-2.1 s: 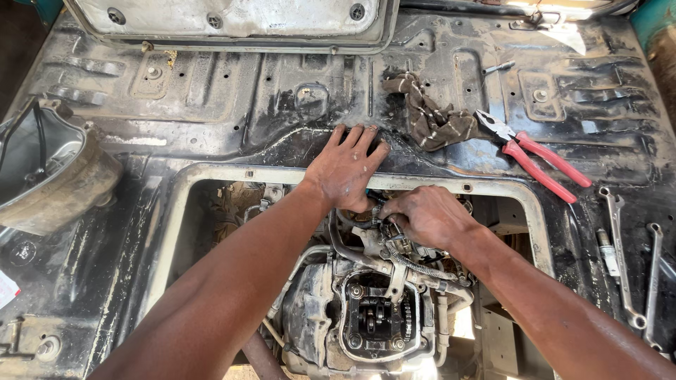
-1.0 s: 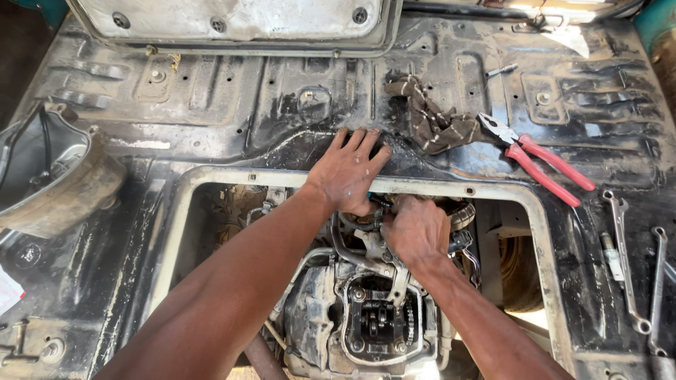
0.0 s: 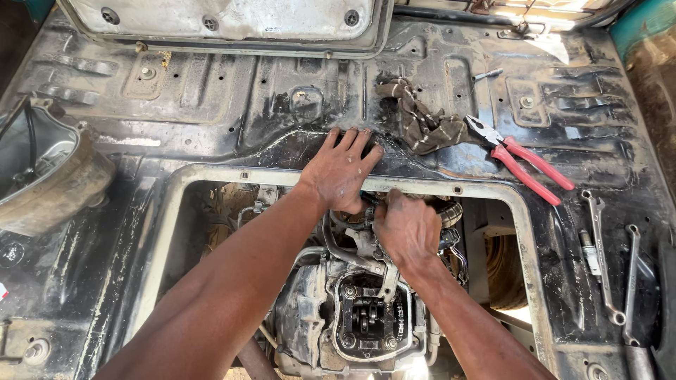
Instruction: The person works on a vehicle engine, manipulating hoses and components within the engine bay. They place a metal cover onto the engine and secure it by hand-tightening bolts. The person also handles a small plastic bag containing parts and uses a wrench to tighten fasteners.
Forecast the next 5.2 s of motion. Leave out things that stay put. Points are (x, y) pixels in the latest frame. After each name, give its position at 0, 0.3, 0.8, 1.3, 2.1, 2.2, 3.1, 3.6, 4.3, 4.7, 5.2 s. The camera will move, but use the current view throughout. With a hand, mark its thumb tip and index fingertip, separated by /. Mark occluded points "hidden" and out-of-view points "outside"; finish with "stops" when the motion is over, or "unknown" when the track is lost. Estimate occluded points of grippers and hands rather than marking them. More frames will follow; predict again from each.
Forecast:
right hand: (389, 208)/(392, 210) (408, 216)/(388, 204) (406, 223)/(390, 214) (398, 224)/(382, 218) (393, 228)/(385, 221) (394, 223)/(386, 221) (386, 225)/(385, 219) (388, 216)/(394, 218) (395, 220)/(388, 214) (402, 223)/(390, 219) (394, 222)/(380, 216)

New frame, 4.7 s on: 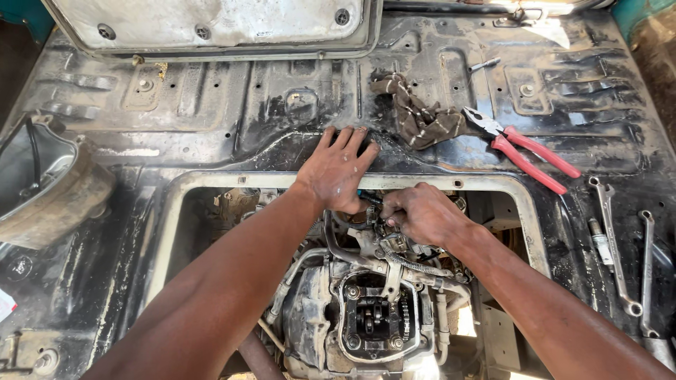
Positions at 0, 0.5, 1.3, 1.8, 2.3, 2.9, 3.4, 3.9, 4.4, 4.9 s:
small metal wrench: (386, 222) (381, 219) (386, 217) hidden hidden (385, 219) (385, 220) (385, 221) (394, 209) (393, 212)
right hand: (400, 220)/(388, 216) (391, 220)/(377, 214) (386, 219)/(391, 219) (393, 215)/(393, 215) (382, 211)/(389, 214) (394, 218)/(384, 210) (392, 220)/(388, 214) (394, 220)/(386, 215) (388, 215)/(400, 219) (380, 220)/(383, 216)

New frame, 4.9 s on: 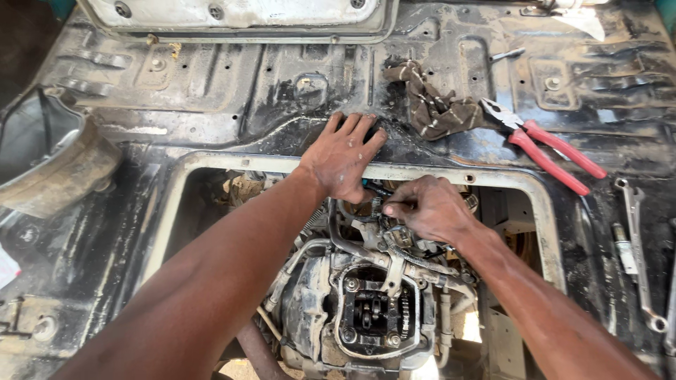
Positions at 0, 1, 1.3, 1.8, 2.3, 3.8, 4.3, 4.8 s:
small metal wrench: (401, 206) (396, 204) hidden hidden hidden (404, 206) (404, 220) (406, 230)
left hand: (362, 199)/(378, 132) (364, 198)/(378, 131) (361, 198)/(380, 131) (358, 197)/(379, 131) (354, 200)/(379, 130) (401, 224)/(405, 219) (397, 232)/(401, 226) (382, 235)/(398, 219)
right hand: (387, 214)/(391, 210) (388, 208)/(402, 205) (383, 210)/(399, 218) (394, 206)/(397, 218) (376, 204)/(388, 208) (412, 214)/(415, 207) (410, 231)/(408, 220) (428, 228)/(418, 214)

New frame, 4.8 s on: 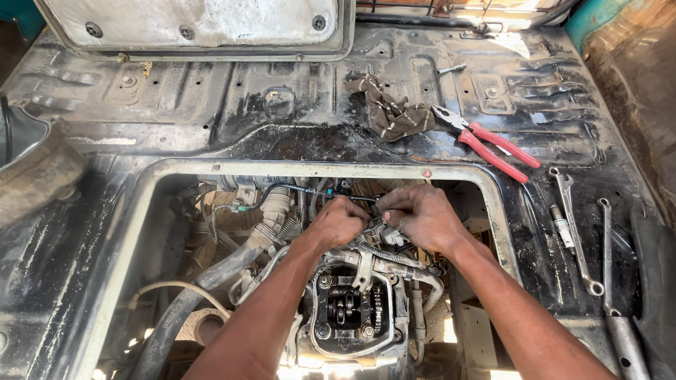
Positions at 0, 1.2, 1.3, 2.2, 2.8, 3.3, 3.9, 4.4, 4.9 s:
left hand: (351, 232)/(365, 218) (357, 229)/(370, 224) (357, 229)/(371, 224) (370, 225)/(369, 226) (349, 220)/(346, 219) (346, 233)/(347, 229) (343, 241)/(344, 230) (340, 247)/(347, 240) (338, 245)/(345, 235)
right hand: (391, 220)/(381, 208) (407, 231)/(401, 217) (401, 253)/(394, 239) (370, 229)/(375, 225) (392, 245)/(388, 229) (383, 244)/(379, 232) (368, 236)/(374, 233) (371, 242)/(374, 231) (373, 247)/(374, 230)

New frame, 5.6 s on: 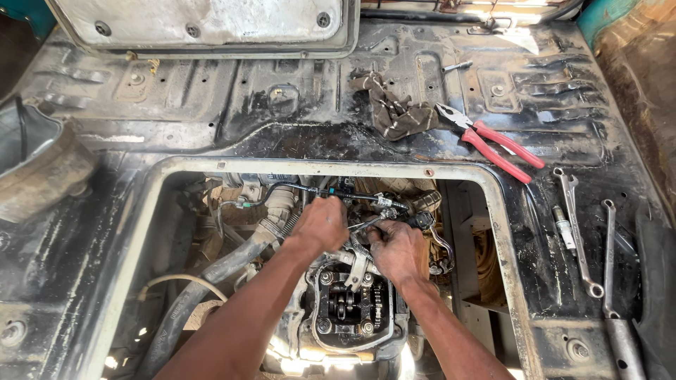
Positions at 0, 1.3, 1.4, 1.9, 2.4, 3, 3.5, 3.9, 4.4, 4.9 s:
left hand: (324, 229)/(335, 229) (340, 234)/(352, 222) (340, 233)/(350, 221) (349, 231)/(360, 219) (357, 224)/(366, 227) (354, 227)/(369, 225) (351, 224)/(363, 218) (348, 237)/(365, 228) (349, 230)/(361, 222) (358, 232)/(346, 232)

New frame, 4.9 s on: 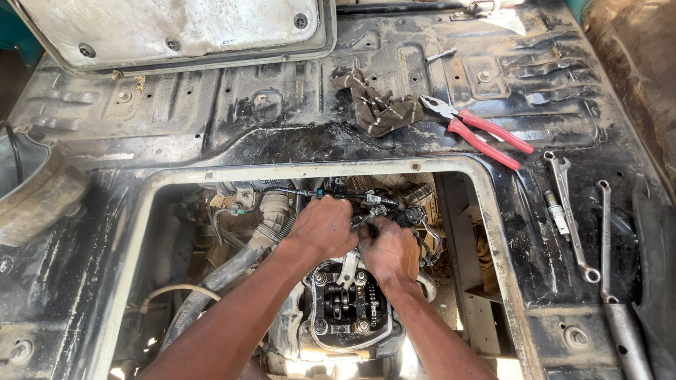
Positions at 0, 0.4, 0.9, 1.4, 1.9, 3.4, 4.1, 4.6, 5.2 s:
left hand: (347, 233)/(335, 234) (341, 236)/(347, 225) (340, 233)/(354, 230) (342, 239)/(348, 240) (341, 238)/(350, 239) (334, 236)/(342, 237) (315, 225)/(358, 216) (314, 227)/(361, 208) (331, 230)/(353, 219)

